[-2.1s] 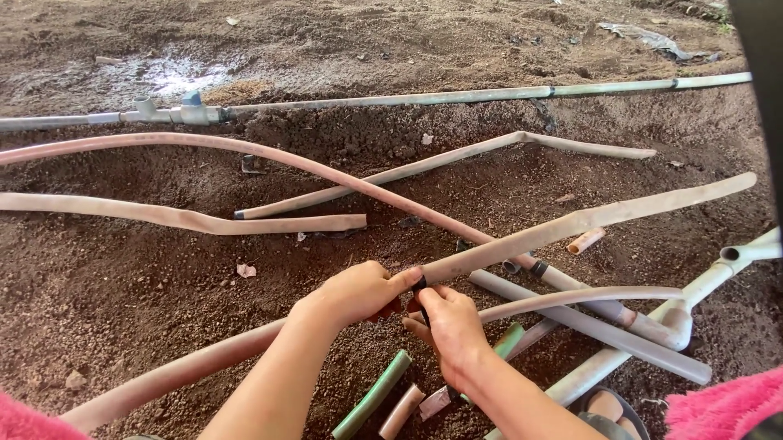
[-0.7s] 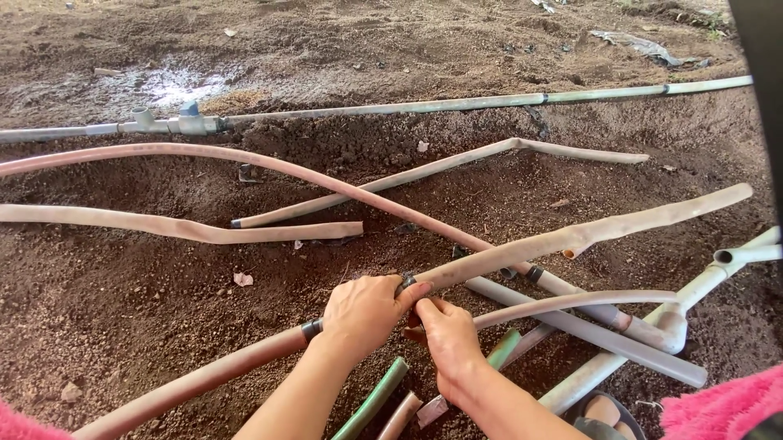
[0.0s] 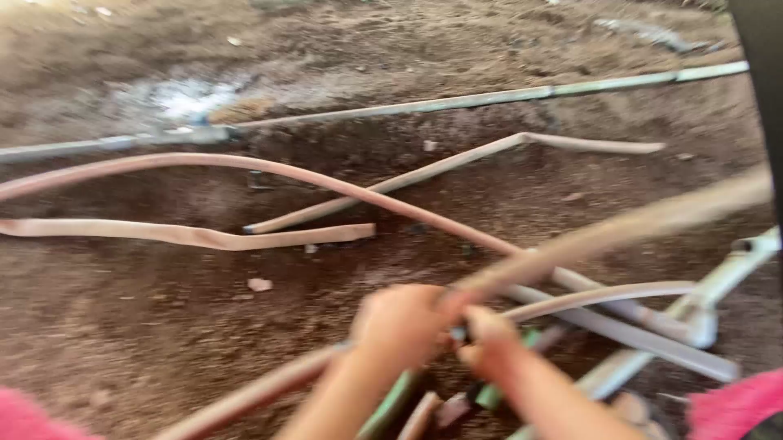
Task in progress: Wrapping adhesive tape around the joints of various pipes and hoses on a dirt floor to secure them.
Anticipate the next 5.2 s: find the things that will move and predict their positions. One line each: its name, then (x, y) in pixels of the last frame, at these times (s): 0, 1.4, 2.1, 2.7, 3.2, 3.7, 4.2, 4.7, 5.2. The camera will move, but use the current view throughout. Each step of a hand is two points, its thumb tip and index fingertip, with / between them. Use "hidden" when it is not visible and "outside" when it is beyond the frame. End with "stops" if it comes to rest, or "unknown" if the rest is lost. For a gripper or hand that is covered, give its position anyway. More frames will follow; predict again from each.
black adhesive tape roll: (460, 334) (516, 156) (480, 305) (427, 337) stops
long tan hose with taped joints: (489, 281) (438, 271) (447, 271) (459, 277) (458, 285) (443, 282) (445, 282) (443, 281) (390, 317)
left hand: (478, 298)/(442, 329) (409, 295)/(387, 294) (404, 316)/(402, 286) (411, 288)/(408, 306) (413, 311)/(401, 318) (404, 305)/(392, 316) (396, 315)/(397, 312) (399, 313)/(398, 302) (344, 361)/(346, 348)
right hand: (426, 293)/(411, 305) (558, 159)/(504, 157) (488, 271)/(478, 312) (449, 269)/(443, 281) (447, 278)/(434, 293) (446, 258)/(437, 265) (453, 265)/(441, 269) (456, 261)/(449, 269) (485, 280)/(474, 283)

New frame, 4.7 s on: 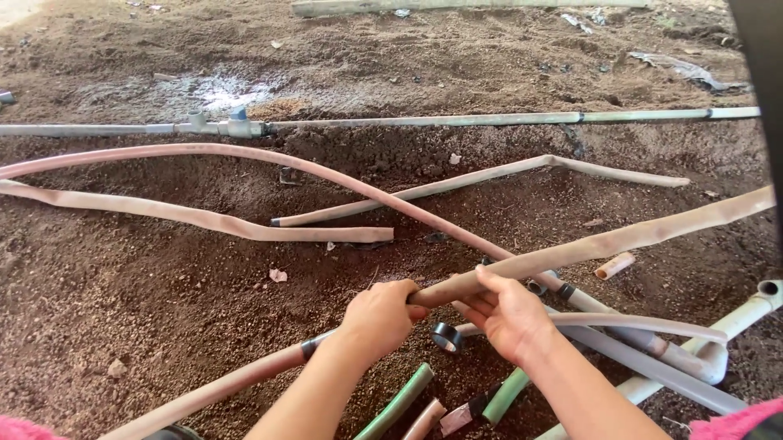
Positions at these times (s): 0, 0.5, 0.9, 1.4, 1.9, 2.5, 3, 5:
long tan hose with taped joints: (465, 285) (411, 317) (406, 321) (358, 321) (428, 327) (349, 344) (349, 343) (357, 329)
left hand: (420, 313)/(419, 303) (366, 355)/(367, 343) (376, 348)/(385, 331) (440, 334)/(429, 282) (415, 350)/(410, 336) (435, 338)/(436, 320) (443, 334)/(436, 334) (448, 313)/(442, 307)
right hand: (479, 266)/(471, 274) (506, 288)/(495, 289) (493, 295)/(482, 295) (494, 288)/(483, 288) (522, 300)/(516, 297) (468, 299)/(457, 314) (490, 297)/(483, 291) (712, 292)/(720, 291)

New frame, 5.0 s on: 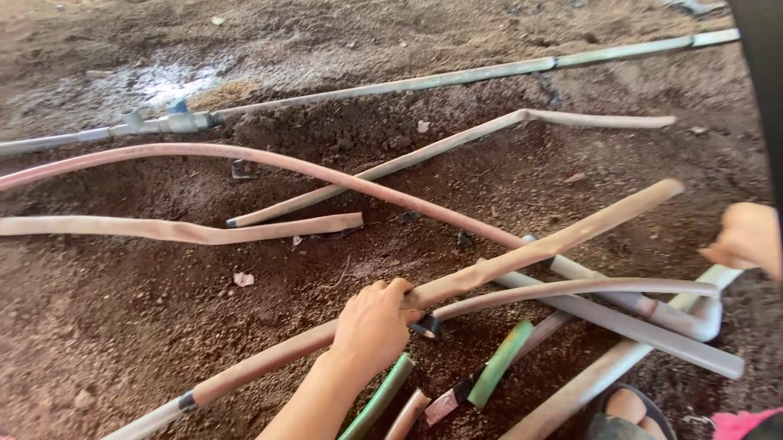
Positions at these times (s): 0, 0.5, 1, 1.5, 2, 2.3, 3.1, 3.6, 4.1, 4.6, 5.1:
long tan hose with taped joints: (318, 339) (326, 362) (277, 385) (331, 355) (328, 377) (402, 318) (169, 428) (184, 389) stops
green hose with grey-brown pipe sleeve: hidden hidden hidden (727, 203) (765, 240) (728, 245) (579, 324) (564, 300) (440, 326) (401, 330) (390, 345)
left hand: (415, 310)/(410, 303) (452, 373)/(441, 349) (409, 361)/(411, 322) (358, 370)/(365, 339) (311, 409)/(308, 397) (413, 324)/(419, 310) (352, 278)/(362, 274) (326, 275)/(330, 292) (391, 331)/(376, 311) (313, 354)/(294, 335) (387, 356)/(379, 350)

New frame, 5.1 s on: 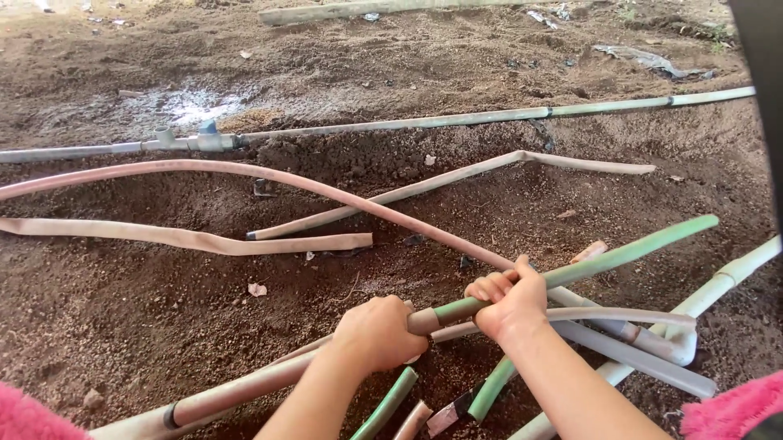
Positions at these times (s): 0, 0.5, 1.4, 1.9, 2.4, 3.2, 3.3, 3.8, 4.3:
green hose with grey-brown pipe sleeve: (434, 318) (445, 322) (443, 331) (454, 322) (470, 317) (450, 333) (455, 330) (463, 331) (463, 323)
left hand: (412, 347)/(403, 343) (419, 359)/(412, 361) (415, 355)/(407, 353) (438, 357)/(424, 371) (446, 345)/(438, 350) (426, 362)/(413, 366) (438, 367)/(423, 376) (432, 362)/(422, 364) (417, 350)/(412, 349)
right hand: (530, 260)/(521, 277) (558, 258)/(544, 269) (571, 280)/(559, 280) (487, 266)/(488, 288) (517, 257)/(515, 277) (480, 284)/(492, 301) (485, 272)/(494, 292) (521, 281)/(520, 287) (565, 286)/(568, 289)

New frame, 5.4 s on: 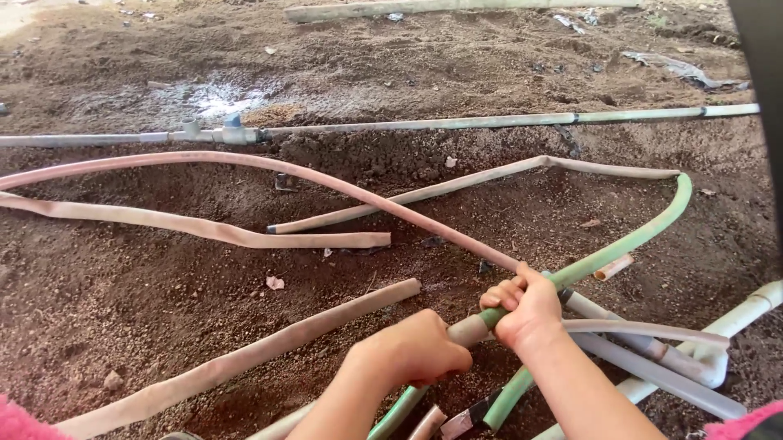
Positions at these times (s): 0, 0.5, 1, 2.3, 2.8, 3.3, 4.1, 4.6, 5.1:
green hose with grey-brown pipe sleeve: (481, 324) (469, 318) (466, 313) (453, 319) (457, 322) (459, 327) (469, 330) (535, 323) (560, 320)
left hand: (455, 366)/(441, 378) (394, 332)/(408, 303) (417, 339)/(404, 336) (372, 343)/(368, 341) (383, 348)/(389, 339) (397, 350)/(388, 352) (426, 352)/(413, 355) (400, 360)/(394, 351) (379, 289)/(373, 296)
right hand: (525, 265)/(530, 285) (639, 287)/(639, 287) (531, 276)/(534, 280) (607, 286)/(611, 293) (604, 274)/(600, 281) (584, 292)/(590, 294) (557, 288)/(562, 291) (596, 287)/(594, 294) (575, 290)/(574, 291)

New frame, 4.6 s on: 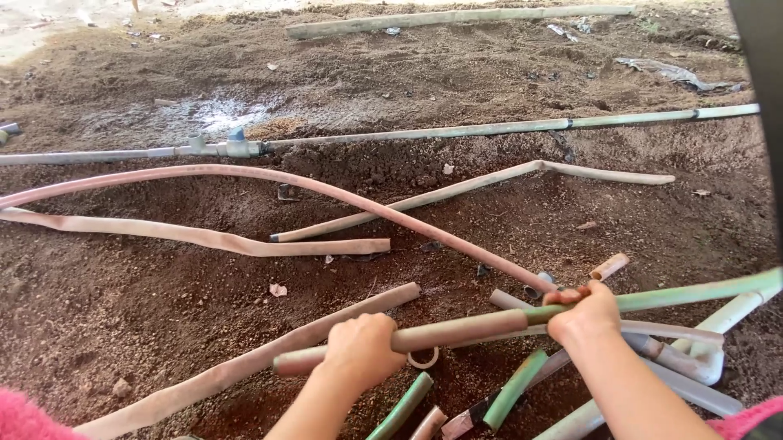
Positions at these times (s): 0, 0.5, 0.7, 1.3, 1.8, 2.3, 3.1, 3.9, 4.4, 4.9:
long tan hose with taped joints: (251, 363) (251, 363) (243, 368) (271, 371) (313, 355) (246, 408) (243, 429) outside (250, 428) (247, 431)
green hose with grey-brown pipe sleeve: (524, 318) (549, 314) (583, 308) (592, 317) (586, 317) (587, 313) (589, 319) (604, 328) (601, 311) (594, 298)
left hand: (393, 359)/(387, 350) (371, 290)/(365, 297) (322, 334)/(297, 320) (308, 366)/(309, 363) (333, 368)/(305, 369) (389, 364)/(377, 350) (407, 394)/(407, 391) (414, 434)/(393, 417) (391, 396)/(378, 397) (379, 403)/(374, 398)
right hand: (583, 281)/(581, 288) (562, 284)/(561, 286) (597, 289)/(596, 293) (641, 308)/(637, 296) (628, 309)/(626, 296) (619, 308)/(616, 298) (623, 305)/(618, 294) (682, 290)/(665, 285) (686, 277)/(674, 272) (663, 254)/(653, 263)

